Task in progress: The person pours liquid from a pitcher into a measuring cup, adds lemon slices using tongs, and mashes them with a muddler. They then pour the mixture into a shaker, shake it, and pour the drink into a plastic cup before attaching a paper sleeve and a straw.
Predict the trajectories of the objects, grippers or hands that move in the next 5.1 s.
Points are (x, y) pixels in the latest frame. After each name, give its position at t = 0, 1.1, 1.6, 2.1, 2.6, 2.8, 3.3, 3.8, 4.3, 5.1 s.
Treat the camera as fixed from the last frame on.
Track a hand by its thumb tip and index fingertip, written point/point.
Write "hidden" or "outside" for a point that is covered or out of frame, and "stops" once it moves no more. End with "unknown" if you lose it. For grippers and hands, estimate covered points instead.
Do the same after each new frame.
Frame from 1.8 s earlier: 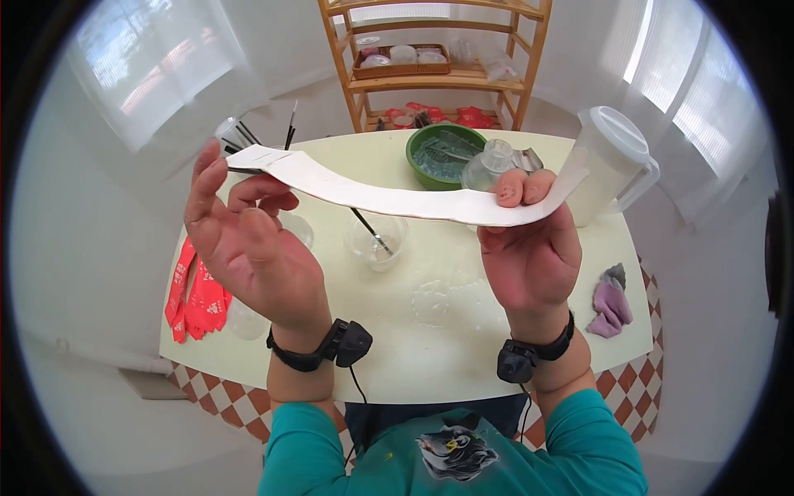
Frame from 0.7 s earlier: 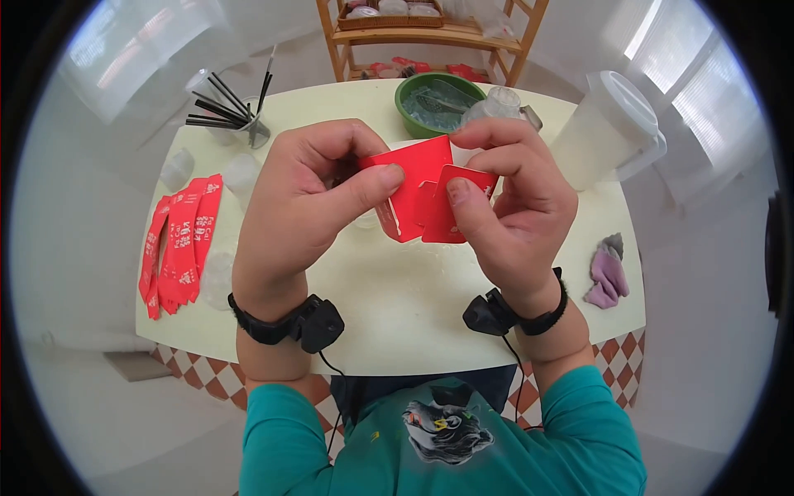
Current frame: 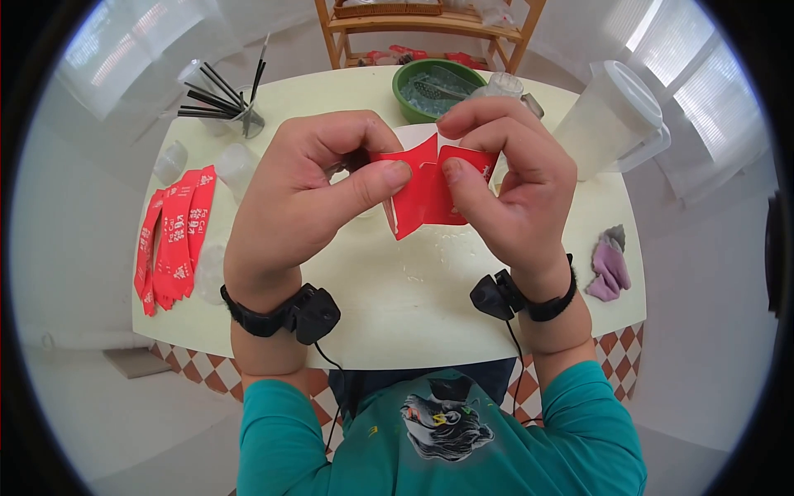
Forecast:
red paper cup sleeve: (431, 181) (413, 171) (320, 124) (250, 89) (302, 94) (368, 119) (394, 167) (417, 152) (416, 155) (415, 160)
clear lidded plastic cup with black straw: (370, 171) (370, 171) (370, 171) (361, 194) (430, 120) (504, 101) (440, 120) (417, 117) (421, 130) (418, 133)
left hand: (404, 174)/(394, 180) (445, 231)/(415, 71) (337, 156)/(292, 37) (260, 106)/(219, 43) (320, 128)/(283, 45) (377, 153)/(363, 62) (431, 189)/(417, 78) (422, 178)/(389, 55) (395, 209)/(381, 54) (391, 213)/(380, 70)
right hand: (450, 168)/(464, 157) (426, 213)/(448, 194) (400, 251)/(433, 119) (359, 219)/(360, 153) (427, 159)/(447, 84) (491, 152)/(540, 61) (437, 175)/(469, 77) (426, 192)/(438, 83) (441, 189)/(461, 76) (465, 182)/(449, 76)

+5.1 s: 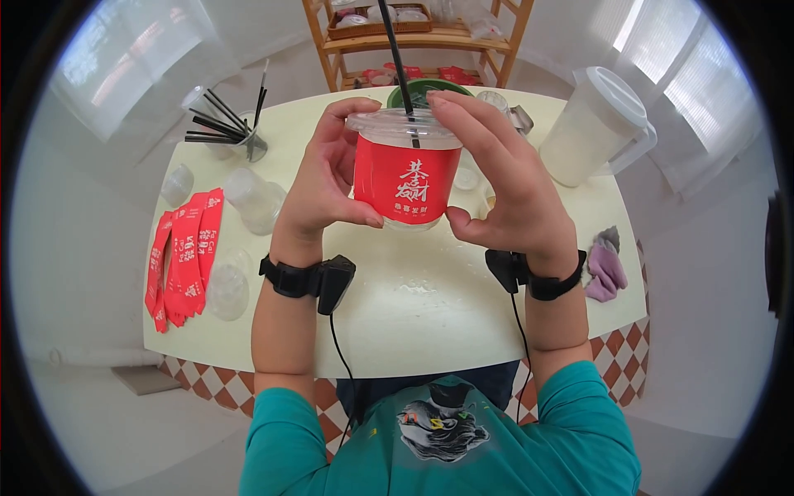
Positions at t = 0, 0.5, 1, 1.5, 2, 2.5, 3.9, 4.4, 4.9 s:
red paper cup sleeve: (406, 182) (390, 172) (378, 191) (364, 176) (377, 159) (367, 127) (352, 134) stops
clear lidded plastic cup with black straw: (407, 159) (389, 149) (376, 172) (366, 159) (371, 139) (360, 112) (351, 118) stops
clear shaker cup with measuring marks: (470, 170) (470, 170) (470, 170) (470, 170) (470, 170) (470, 170) (470, 170) (442, 177) (369, 224)
clear domed shaker lid: (493, 107) (493, 107) (493, 107) (493, 107) (493, 107) (493, 107) (493, 107) (465, 132) (385, 191)
left hand: (388, 230)/(372, 101) (391, 201)/(369, 94) (375, 197)/(369, 140) (353, 175)/(341, 134) (379, 181)/(375, 153) (371, 143)/(366, 116) (369, 199)/(371, 205) (387, 216)/(374, 195) (405, 251)/(383, 182)
right hand: (453, 199)/(429, 109) (433, 178)/(396, 129) (404, 188)/(381, 170) (399, 205)/(382, 173) (419, 176)/(417, 154) (465, 149)/(468, 130) (488, 127)/(523, 90) (442, 158)/(467, 113) (367, 242)/(404, 130)

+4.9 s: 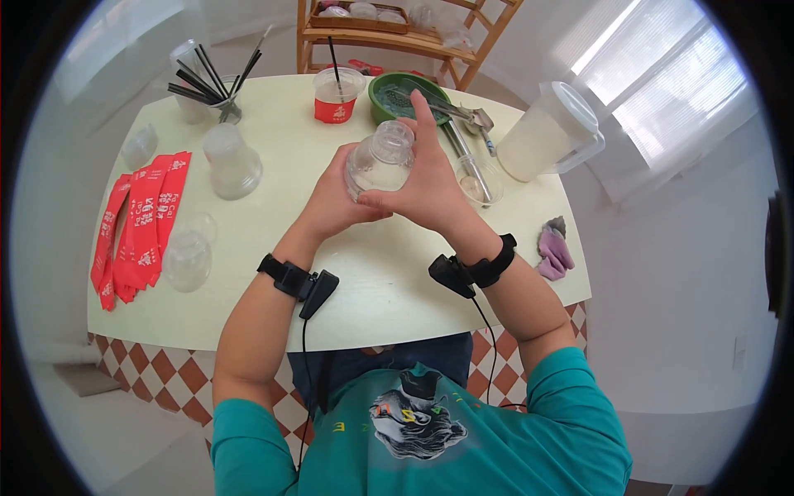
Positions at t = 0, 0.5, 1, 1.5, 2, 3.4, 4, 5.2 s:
clear domed shaker lid: (387, 150) (386, 152) (401, 139) (551, 169) (518, 179) (500, 187) stops
metal tongs: (449, 109) (449, 109) (449, 109) (449, 109) (449, 109) (434, 103) (421, 101) (422, 107)
clear plastic cup of lemon slices: (475, 181) (475, 181) (475, 181) (475, 181) (475, 181) (475, 181) (475, 181) (461, 199)
right hand: (365, 195)/(411, 101) (369, 199)/(404, 101) (381, 186)/(424, 94) (525, 181)/(567, 148) (500, 195)/(532, 161) (481, 130)/(480, 124) (447, 120)/(452, 109) (479, 225)/(457, 151)

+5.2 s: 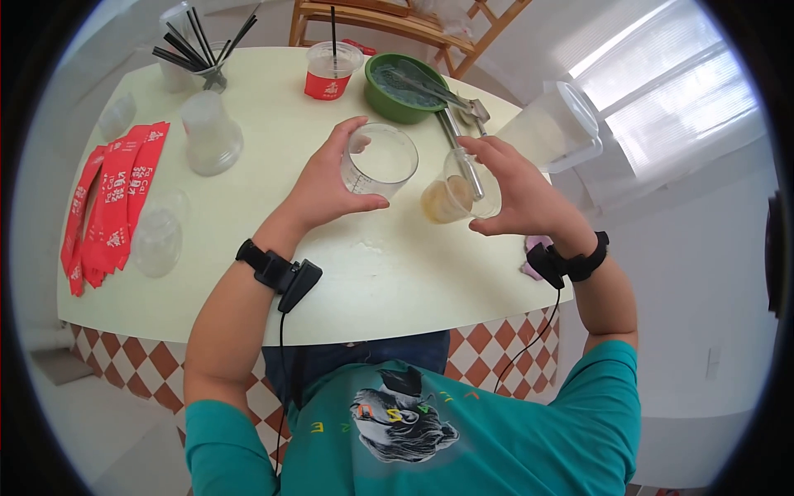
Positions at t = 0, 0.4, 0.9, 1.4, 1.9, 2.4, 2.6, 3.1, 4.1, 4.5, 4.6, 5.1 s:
metal tongs: (431, 88) (431, 88) (431, 88) (422, 84) (444, 75) (391, 98) (388, 110) (386, 110) (422, 142) (454, 96) (447, 85) (418, 87)
clear plastic cup of lemon slices: (458, 191) (444, 200) (328, 107) (324, 103) (328, 105) (342, 111) (345, 114) (346, 116) (325, 107) stops
lemon slice: hidden hidden (324, 111) (314, 109) (319, 112) (329, 114) (333, 120) (336, 123) (372, 158) hidden hidden hidden
left hand: (384, 209)/(364, 122) (385, 210)/(355, 87) (351, 157)/(317, 58) (344, 145)/(307, 63) (346, 147)/(313, 65) (355, 155)/(329, 72) (357, 158)/(332, 76) (358, 158)/(333, 77) (342, 141)/(312, 71) (343, 140)/(309, 73) (341, 139)/(305, 73) unknown
right hand: (479, 221)/(462, 140) (472, 244)/(454, 116) (395, 67)/(400, 27) (431, 95)/(441, 89) (461, 88)/(461, 80) (450, 99)/(429, 71) (444, 109)/(422, 81) (442, 108)/(433, 94) (477, 145)/(466, 127) (483, 116)/(478, 96) (469, 102)/(473, 89) (427, 100)/(440, 97)

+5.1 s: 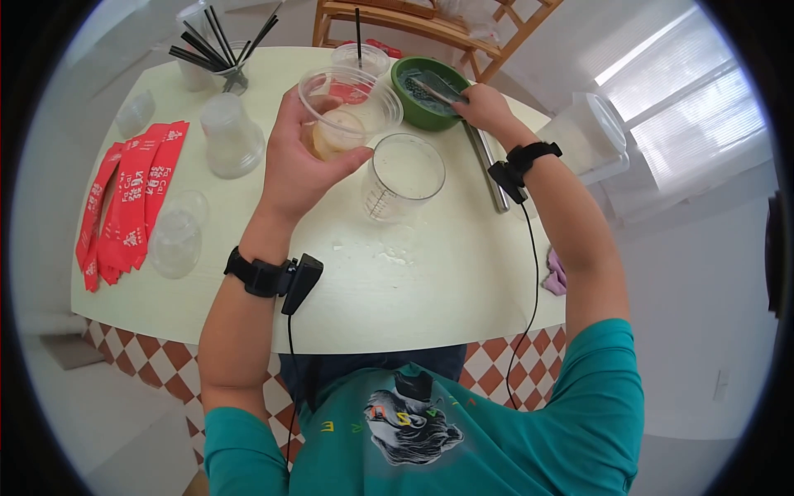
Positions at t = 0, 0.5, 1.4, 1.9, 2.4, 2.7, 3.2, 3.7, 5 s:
clear plastic cup of lemon slices: (348, 117) (350, 120) (453, 141) (429, 132) stops
steel muddler with black tip: (489, 167) (489, 167) (489, 167) (489, 167) (484, 147) (486, 169) (554, 217) (529, 162) (500, 156)
right hand: (452, 107)/(465, 104) (363, 154)/(370, 42) (447, 154)/(479, 98) (418, 155)/(460, 104) (480, 194)/(485, 176) (484, 211)/(478, 199) (597, 265)/(605, 253) (637, 131)/(633, 115) (625, 136)/(606, 129)

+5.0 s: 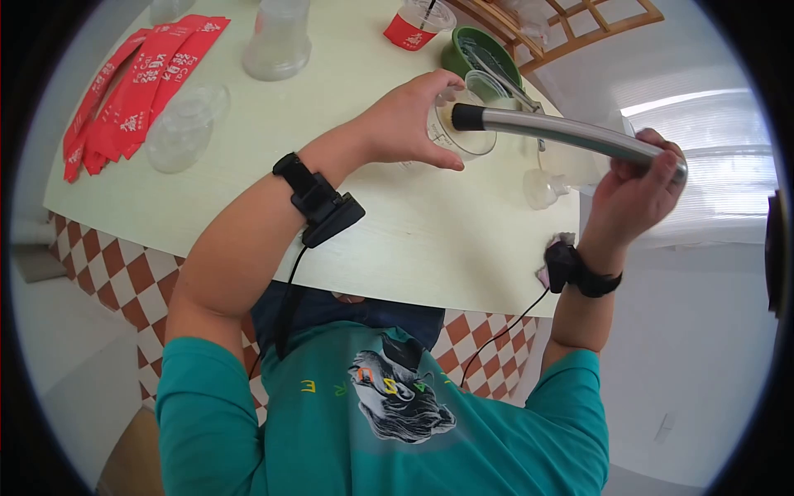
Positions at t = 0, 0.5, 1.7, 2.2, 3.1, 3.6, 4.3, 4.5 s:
clear shaker cup with measuring marks: (457, 126) (459, 123) (461, 126) (460, 125) (461, 125) (462, 128) (488, 168) (491, 174)
steel muddler with black tip: (571, 133) (513, 124) (513, 128) (531, 139) stops
translucent pitcher with white lid: (589, 157) (589, 157) (589, 157) (589, 157) (596, 152) (598, 160) (630, 202) (605, 191)
left hand: (456, 165)/(463, 89) (454, 165)/(462, 88) (451, 164)/(464, 88) (447, 164)/(462, 87) (452, 166)/(459, 88) (452, 169)/(462, 91) (476, 210)/(494, 128) (476, 217)/(499, 130)
right hand: (675, 157)/(660, 146) (558, 101)/(564, 95) (505, 157)/(515, 144) (530, 155)/(545, 148) (637, 161)/(645, 173) (648, 169)/(650, 176) (696, 235)/(694, 212) (675, 216)/(675, 191)

